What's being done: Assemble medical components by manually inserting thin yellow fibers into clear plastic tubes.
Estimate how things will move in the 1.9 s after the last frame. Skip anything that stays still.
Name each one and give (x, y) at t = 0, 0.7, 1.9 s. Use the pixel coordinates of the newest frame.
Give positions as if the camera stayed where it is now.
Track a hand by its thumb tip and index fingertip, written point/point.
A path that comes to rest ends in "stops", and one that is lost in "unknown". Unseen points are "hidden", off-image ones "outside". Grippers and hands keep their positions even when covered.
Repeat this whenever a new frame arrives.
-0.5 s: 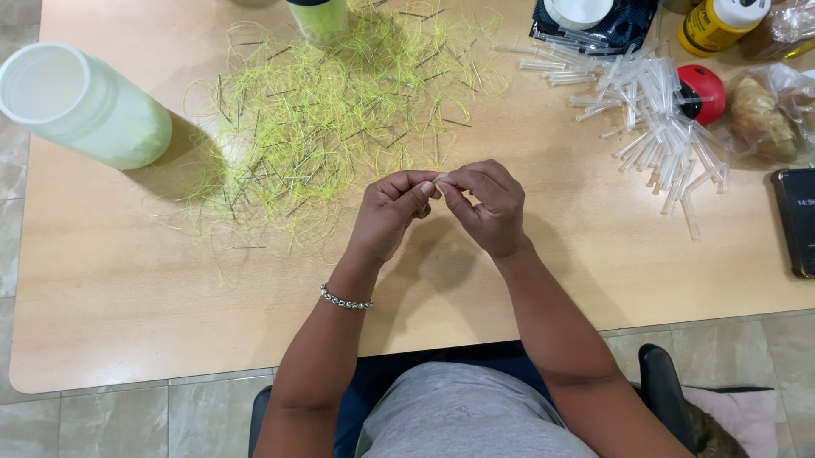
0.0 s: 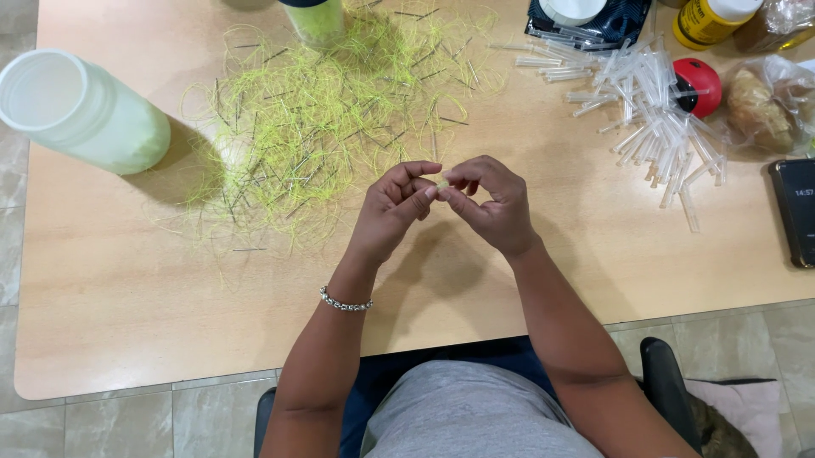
coiled yellow fiber: (441, 184) (435, 184) (231, 82)
left hand: (433, 190)/(435, 167) (426, 189)/(426, 164) (242, 81)/(238, 69)
right hand: (441, 187)/(446, 174) (441, 184)/(444, 181) (425, 197)/(422, 193)

